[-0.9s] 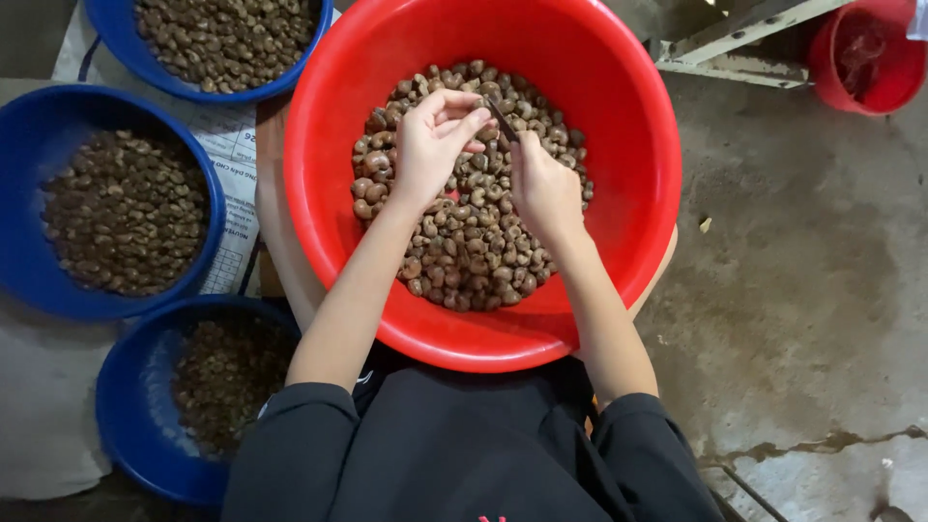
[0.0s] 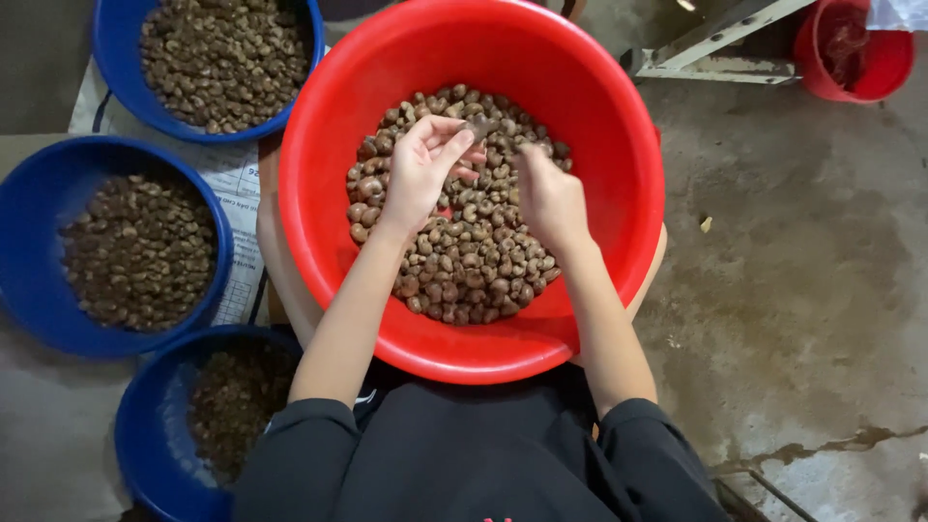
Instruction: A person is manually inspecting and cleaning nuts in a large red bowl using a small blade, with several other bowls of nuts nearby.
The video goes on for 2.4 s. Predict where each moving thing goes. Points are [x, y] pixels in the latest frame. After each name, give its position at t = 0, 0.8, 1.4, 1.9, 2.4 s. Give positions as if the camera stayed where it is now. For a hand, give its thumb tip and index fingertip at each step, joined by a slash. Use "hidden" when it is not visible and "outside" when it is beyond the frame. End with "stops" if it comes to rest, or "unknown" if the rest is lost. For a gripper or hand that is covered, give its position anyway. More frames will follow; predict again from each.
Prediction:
small dark knife: [508, 139] [501, 149] [503, 147] [532, 132] [527, 131]
brown cashew nut: [477, 126] [473, 136] [475, 141] [505, 151] [495, 142]
left hand: [470, 133]/[469, 128] [464, 133]/[465, 135] [478, 149]/[470, 141] [495, 168]/[501, 161] [492, 155]/[494, 142]
right hand: [516, 166]/[517, 157] [507, 168]/[511, 165] [510, 159]/[514, 158] [519, 150]/[506, 146] [524, 146]/[520, 137]

